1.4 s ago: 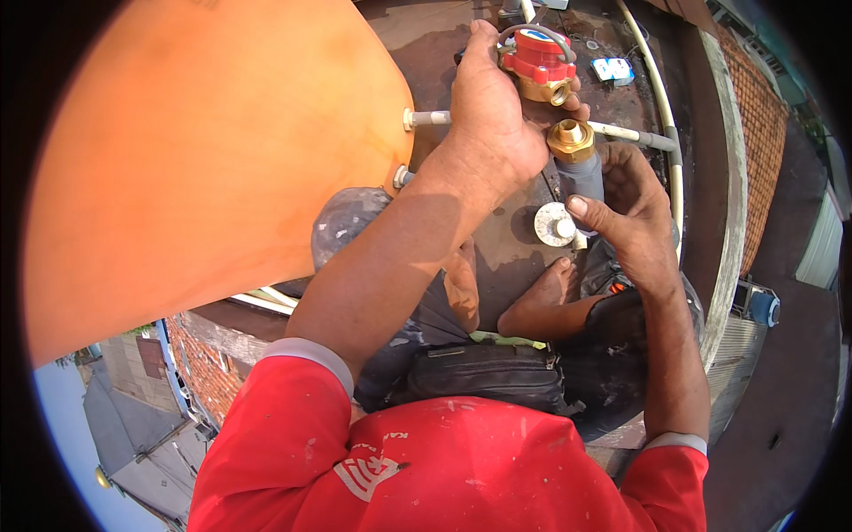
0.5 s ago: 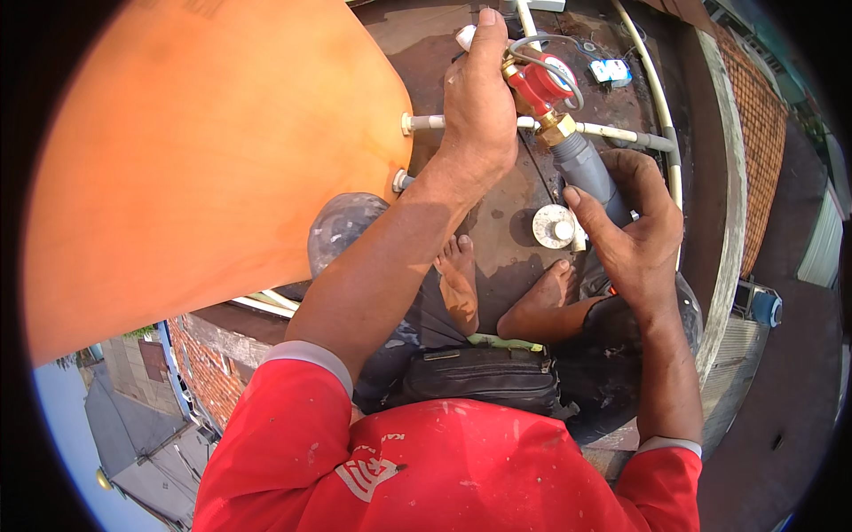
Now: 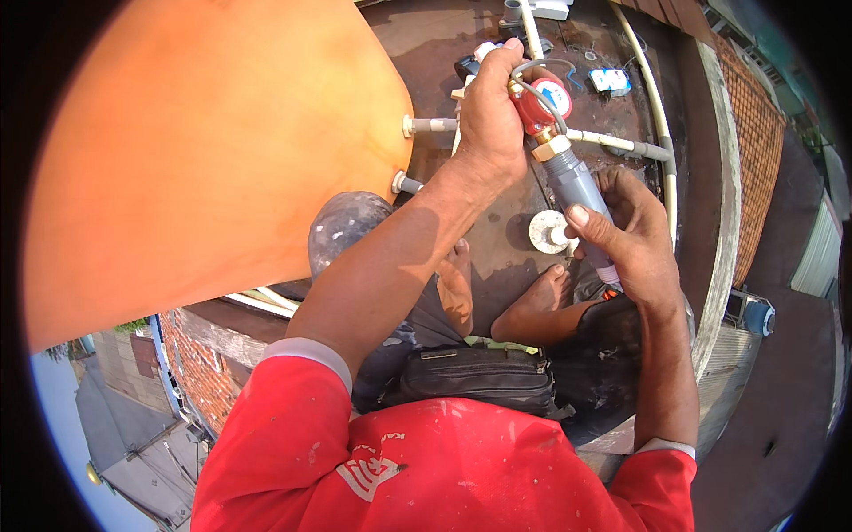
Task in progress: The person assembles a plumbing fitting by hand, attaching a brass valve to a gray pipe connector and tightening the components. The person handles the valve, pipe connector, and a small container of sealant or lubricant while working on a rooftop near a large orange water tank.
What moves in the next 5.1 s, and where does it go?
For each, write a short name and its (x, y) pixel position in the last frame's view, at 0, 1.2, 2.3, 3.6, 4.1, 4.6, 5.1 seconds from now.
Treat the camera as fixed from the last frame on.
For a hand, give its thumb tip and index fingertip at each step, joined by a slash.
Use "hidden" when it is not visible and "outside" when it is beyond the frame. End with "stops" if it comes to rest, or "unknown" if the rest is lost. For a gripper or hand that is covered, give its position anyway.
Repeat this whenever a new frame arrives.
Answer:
brass valve with red cap and gray cable: (541, 104) (532, 101) (547, 110) (551, 127) (554, 132) (557, 143) (612, 113)
gray pipe connector with brass nut: (578, 199) (570, 204) (570, 197) (564, 203) (565, 214) (562, 216) (599, 184)
left hand: (498, 43)/(538, 72) (497, 38)/(536, 67) (511, 41)/(543, 69) (534, 49)/(546, 83) (548, 57)/(553, 97) (553, 72)/(550, 111) (583, 126)/(601, 147)
right hand: (573, 200)/(575, 200) (583, 190)/(557, 202) (576, 187)/(564, 187) (530, 220)/(568, 210) (531, 227)/(546, 230) (526, 232)/(548, 230) (573, 187)/(576, 176)

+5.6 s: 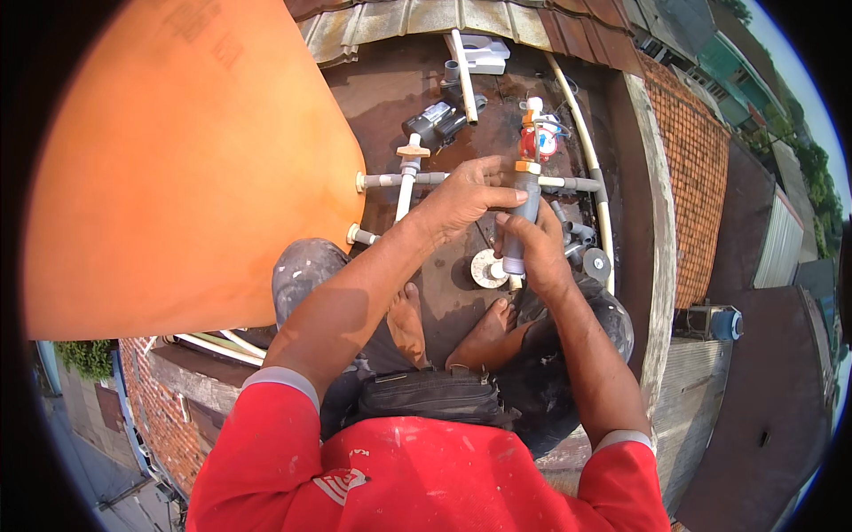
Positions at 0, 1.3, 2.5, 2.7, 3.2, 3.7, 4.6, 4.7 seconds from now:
brass valve with red cap and gray cable: (534, 140) (452, 23) stops
gray pipe connector with brass nut: (523, 214) (453, 47) stops
left hand: (522, 194)/(529, 169) (466, 44)/(459, 33) (464, 48)/(453, 27) (465, 51)/(453, 30) (465, 51)/(449, 32) (465, 51)/(454, 34) stops
right hand: (505, 214)/(504, 200) (526, 237)/(543, 212) (522, 247)/(535, 221) (522, 247)/(534, 222) unknown

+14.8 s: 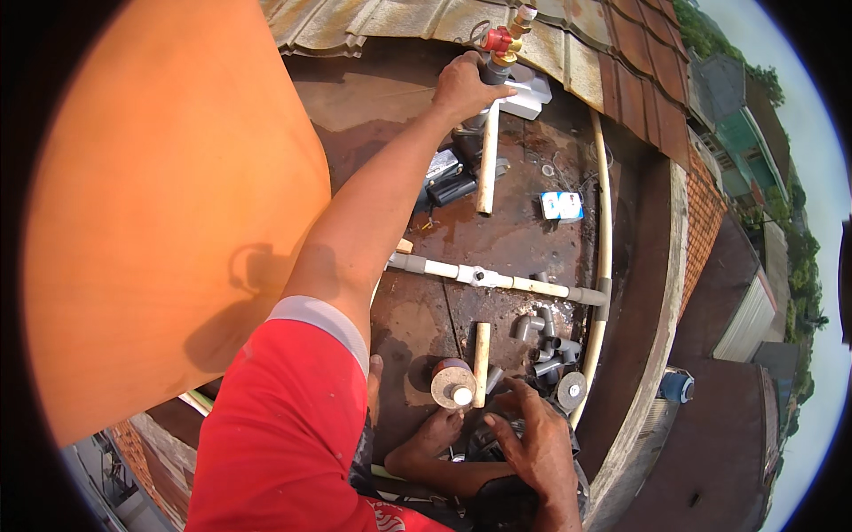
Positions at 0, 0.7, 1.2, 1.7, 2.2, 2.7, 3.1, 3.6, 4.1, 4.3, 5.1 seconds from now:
brass valve with red cap and gray cable: (503, 41) (501, 19) outside (555, 86) (496, 111) (491, 104) (570, 318) (521, 431) (514, 417) (511, 420) (501, 424)
gray pipe connector with brass nut: (493, 80) (498, 67) (528, 60) (517, 199) (473, 210) (465, 208) (512, 289) (531, 374) (537, 342) (531, 336) (517, 339)
left hand: (514, 92)/(484, 64) (514, 74)/(500, 54) (563, 66)/(536, 43) (549, 233)/(535, 161) (503, 238)/(474, 173) (502, 237)/(465, 177) (488, 295)/(542, 273) (524, 380)/(557, 381) (522, 297)/(521, 257) (537, 285)/(532, 290) (526, 275)/(526, 278)
right hand: (491, 419)/(515, 382) (491, 419)/(513, 380) (501, 406)/(523, 377) (514, 399)/(537, 370) (511, 397)/(533, 368) (507, 396)/(528, 367) (550, 381)/(535, 358) (548, 394)/(520, 369) (536, 376)/(516, 371) (535, 380)/(514, 376) (520, 383)/(500, 378)

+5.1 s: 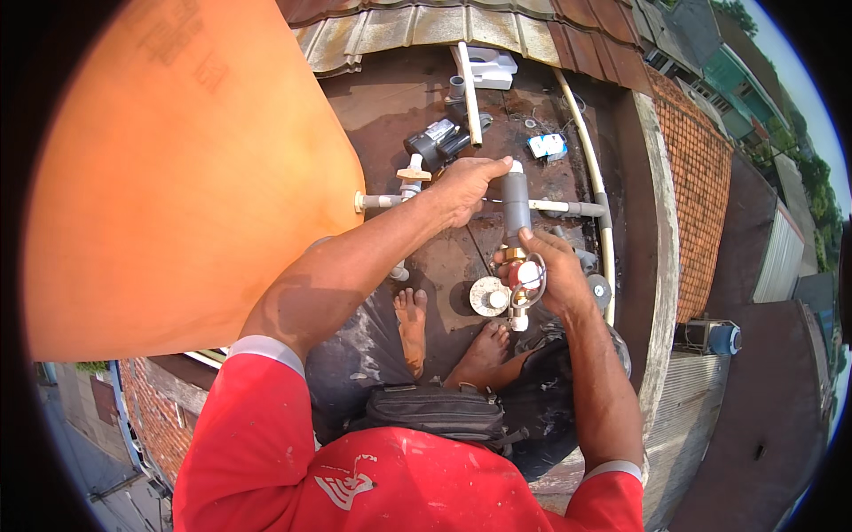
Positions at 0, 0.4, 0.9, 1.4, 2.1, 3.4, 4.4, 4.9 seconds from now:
brass valve with red cap and gray cable: (522, 275) (517, 278) (519, 279) (515, 280) (517, 283) (511, 300) stops
gray pipe connector with brass nut: (515, 206) (508, 211) (507, 211) (502, 213) (500, 216) (494, 226) (506, 221) (508, 219)
left hand: (509, 162)/(512, 170) (505, 164)/(511, 169) (506, 161)/(504, 168) (500, 161)/(496, 172) (505, 160)/(500, 175) (503, 172)/(490, 187) (506, 151)/(504, 170) (506, 160)/(512, 184)
right hand: (523, 229)/(511, 238) (516, 232)/(504, 244) (517, 232)/(503, 245) (513, 235)/(501, 248) (515, 236)/(501, 248) (499, 241)/(491, 258) (507, 238)/(492, 249) (509, 235)/(495, 247)

